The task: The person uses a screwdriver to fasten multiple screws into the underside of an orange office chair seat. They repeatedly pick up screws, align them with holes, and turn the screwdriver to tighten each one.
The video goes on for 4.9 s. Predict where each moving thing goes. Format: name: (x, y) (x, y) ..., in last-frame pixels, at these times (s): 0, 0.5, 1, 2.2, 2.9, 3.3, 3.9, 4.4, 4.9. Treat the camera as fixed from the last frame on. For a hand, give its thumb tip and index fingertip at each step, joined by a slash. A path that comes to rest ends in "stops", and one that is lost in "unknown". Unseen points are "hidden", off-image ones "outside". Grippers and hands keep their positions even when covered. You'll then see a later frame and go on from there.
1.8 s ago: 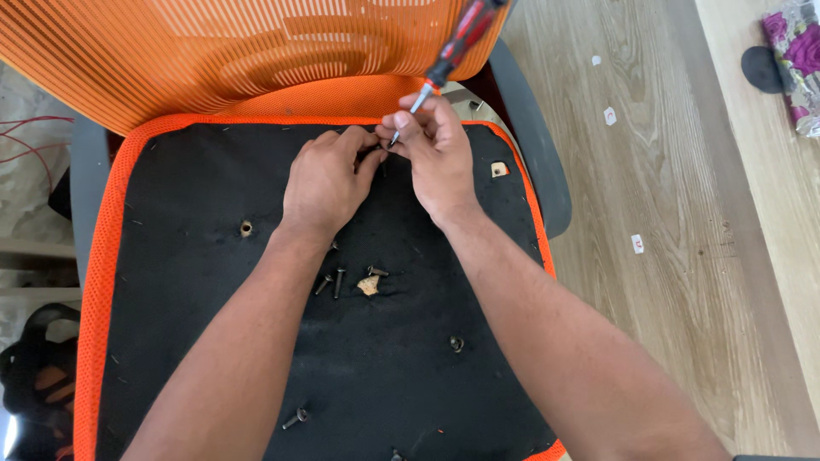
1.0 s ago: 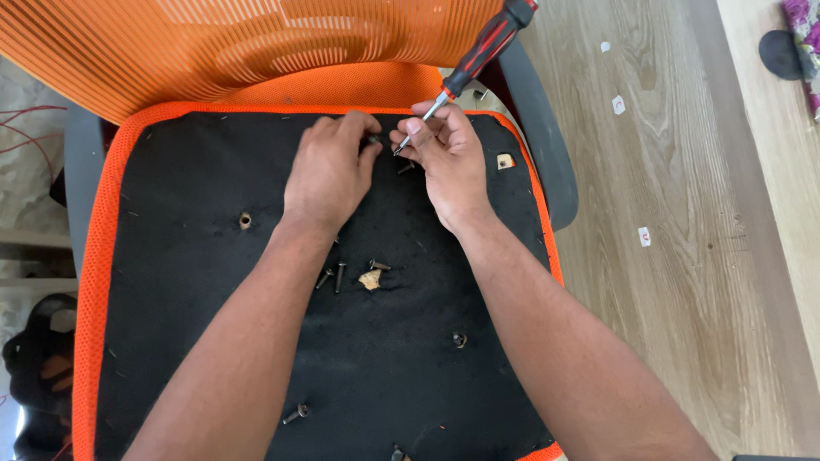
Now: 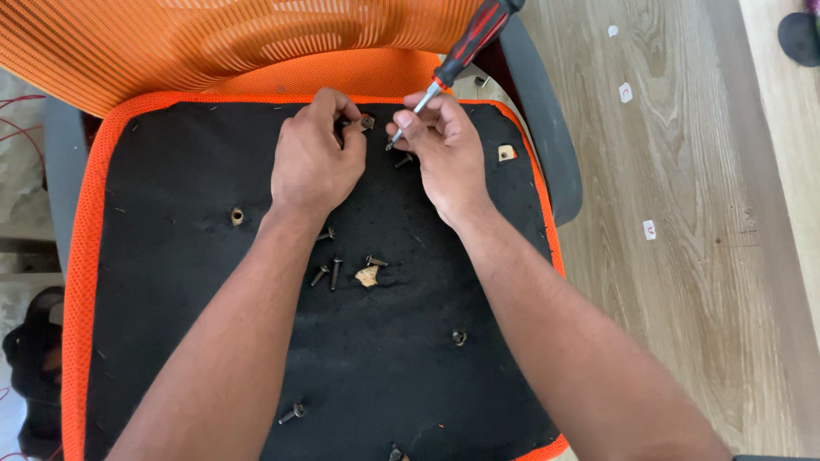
red and black screwdriver: (461, 56) (406, 49) (399, 43) (394, 41) (386, 45) (381, 57) (384, 51) (376, 56) (414, 49)
right hand: (405, 114)/(406, 105) (373, 95)/(371, 84) (371, 104)/(368, 83) (376, 95)/(371, 84) (369, 101)/(364, 87) (368, 104)/(366, 91) (371, 101)/(366, 89) (366, 103)/(368, 93) (385, 91)/(376, 84)

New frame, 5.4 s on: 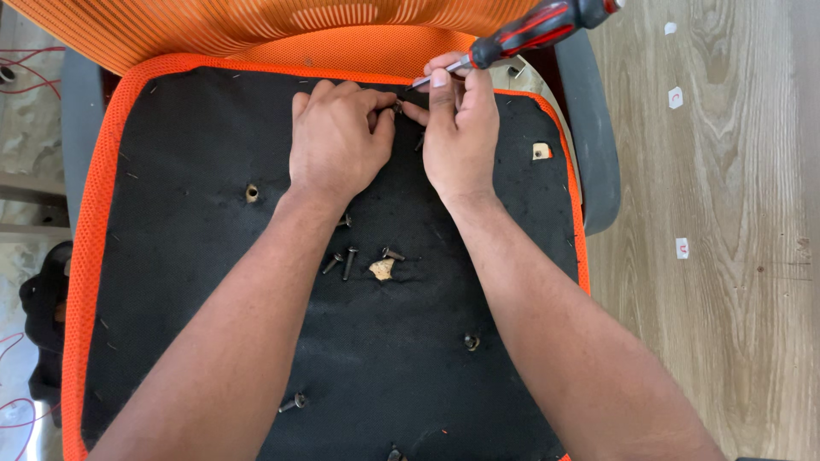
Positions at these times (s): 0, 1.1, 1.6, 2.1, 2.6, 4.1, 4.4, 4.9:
red and black screwdriver: (506, 42) (497, 54) (509, 62) (513, 63) (509, 52) (497, 63) (504, 67) (497, 49)
right hand: (436, 74)/(432, 66) (422, 79)/(411, 71) (433, 80)/(424, 67) (439, 81)/(427, 70) (436, 76)/(422, 67) (424, 88)/(416, 77) (427, 88)/(419, 77) (425, 80)/(416, 71)

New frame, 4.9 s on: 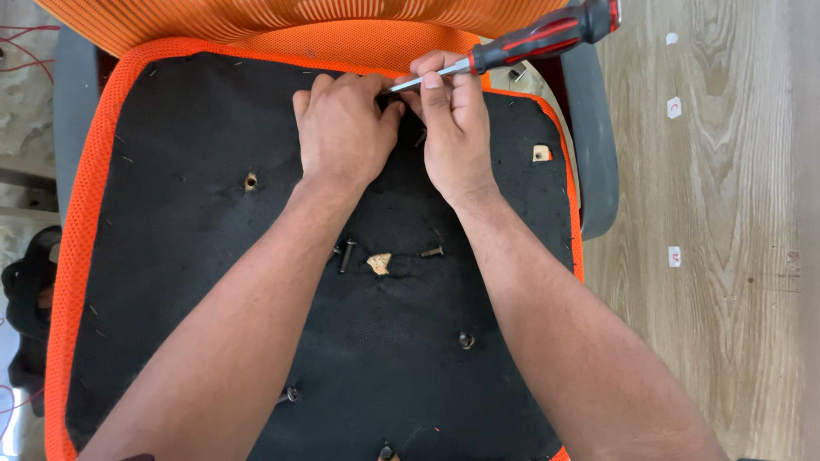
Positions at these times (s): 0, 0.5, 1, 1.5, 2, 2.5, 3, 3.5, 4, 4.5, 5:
red and black screwdriver: (505, 50) (511, 58) (508, 58) (501, 45) (512, 50) (521, 50) (506, 39) (513, 44) (527, 48) (531, 51) (532, 52)
right hand: (432, 77)/(423, 68) (441, 78)/(430, 70) (438, 81)/(427, 75) (438, 78)/(427, 72) (443, 76)/(430, 72) (453, 74)/(443, 70) (447, 69)/(435, 70) (447, 74)/(434, 72) (457, 73)/(446, 72) (461, 71)/(450, 70) (464, 71)/(452, 70)

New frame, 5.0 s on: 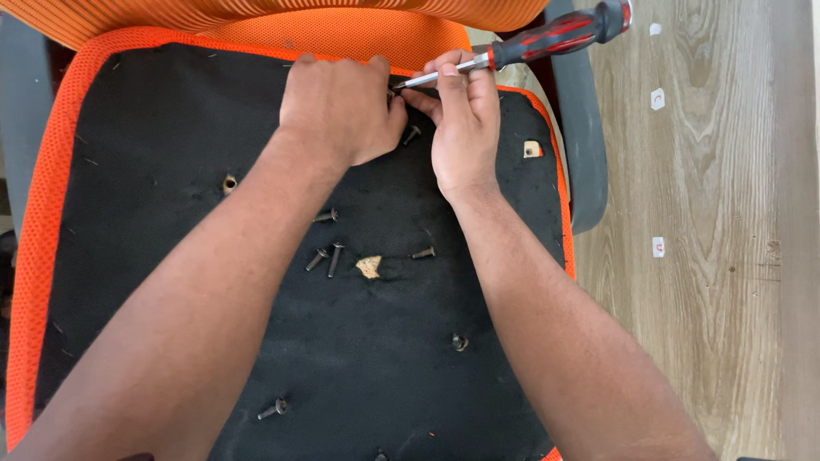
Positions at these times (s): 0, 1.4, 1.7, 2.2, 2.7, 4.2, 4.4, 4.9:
red and black screwdriver: (518, 49) (518, 47) (522, 48) (504, 53) (489, 52) (461, 59) (450, 60) (434, 59)
dark metal screw: (393, 91) (400, 84) hidden hidden hidden (401, 106) (401, 118) (401, 118)
left hand: (392, 99)/(364, 98) (398, 88)/(373, 83) (396, 75)/(373, 82) (396, 130)/(373, 140) (363, 125)/(364, 116) (389, 104)/(378, 84) (384, 120)/(371, 113) (376, 95)/(331, 58)
right hand: (450, 66)/(438, 65) (453, 63)/(438, 63) (454, 64)/(439, 66) (461, 75)/(450, 79) (451, 86)/(440, 95) (437, 107)/(425, 108) (432, 108)/(420, 109) (431, 109)/(416, 112)

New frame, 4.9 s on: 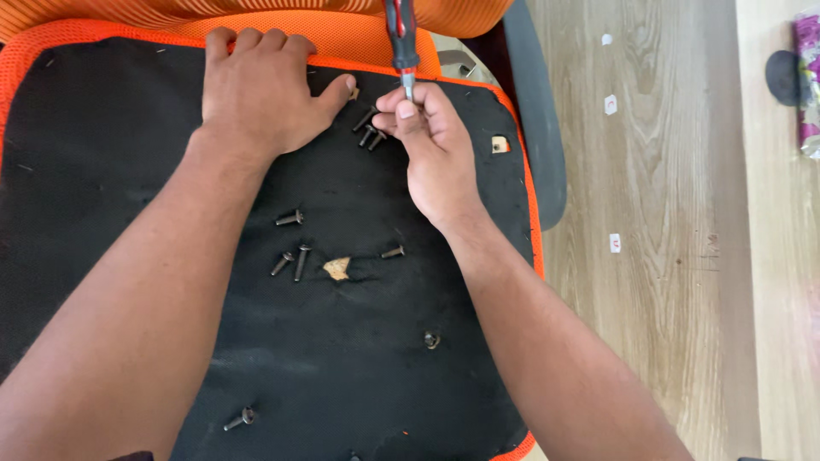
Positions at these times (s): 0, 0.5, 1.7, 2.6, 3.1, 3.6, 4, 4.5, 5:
red and black screwdriver: (405, 54) (409, 68) (466, 37) (475, 24) (480, 22) (476, 27) (473, 25) outside outside
dark metal screw: (365, 119) (365, 119) (365, 119) (379, 98) (373, 89) (373, 90) (379, 89) (370, 82) (370, 81)
left hand: (346, 90)/(299, 51) (341, 92)/(291, 51) (376, 118)/(367, 79) (370, 109)/(362, 91) (360, 91)/(363, 75) (377, 71)/(366, 58) (373, 92)/(367, 78) (372, 96)/(364, 29) (373, 94)/(362, 35)
right hand: (402, 105)/(388, 108) (408, 121)/(393, 126) (453, 67)/(434, 68) (421, 71)/(413, 70) (421, 72)/(412, 72) (418, 70)/(410, 71) (415, 71)/(407, 69) (395, 38)/(387, 29) (383, 44)/(377, 33)

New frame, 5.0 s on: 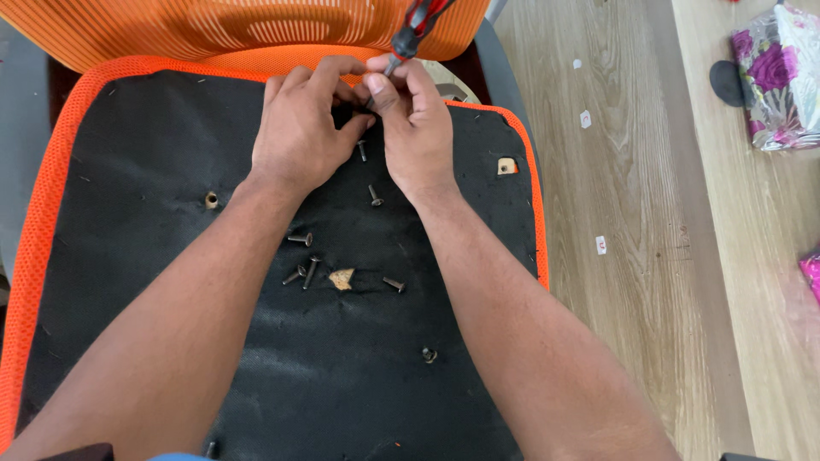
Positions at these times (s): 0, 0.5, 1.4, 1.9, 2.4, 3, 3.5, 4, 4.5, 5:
red and black screwdriver: (410, 36) (409, 32) (392, 40) (374, 38) (379, 41) (384, 34) (399, 33) (396, 30) (399, 32) (408, 39)
dark metal screw: (363, 110) (363, 109) hidden hidden hidden (378, 122) stops
orange chair seat with black underside: (291, 284) (291, 284) (291, 284) (291, 284) (291, 284) (306, 290) stops
left hand: (369, 123)/(358, 72) (367, 122)/(358, 72) (366, 120)/(356, 71) (363, 119)/(354, 68) (362, 117)/(351, 64) (358, 124)/(310, 77) (358, 119)/(318, 73) (355, 118)/(308, 80) stops
right hand: (375, 78)/(370, 69) (376, 77)/(371, 62) (360, 83)/(366, 71) (352, 82)/(359, 78) (361, 82)/(356, 72) (375, 89)/(367, 64) (381, 88)/(378, 77) (376, 95)/(372, 78) (376, 98)/(368, 87) (380, 94)/(377, 87)

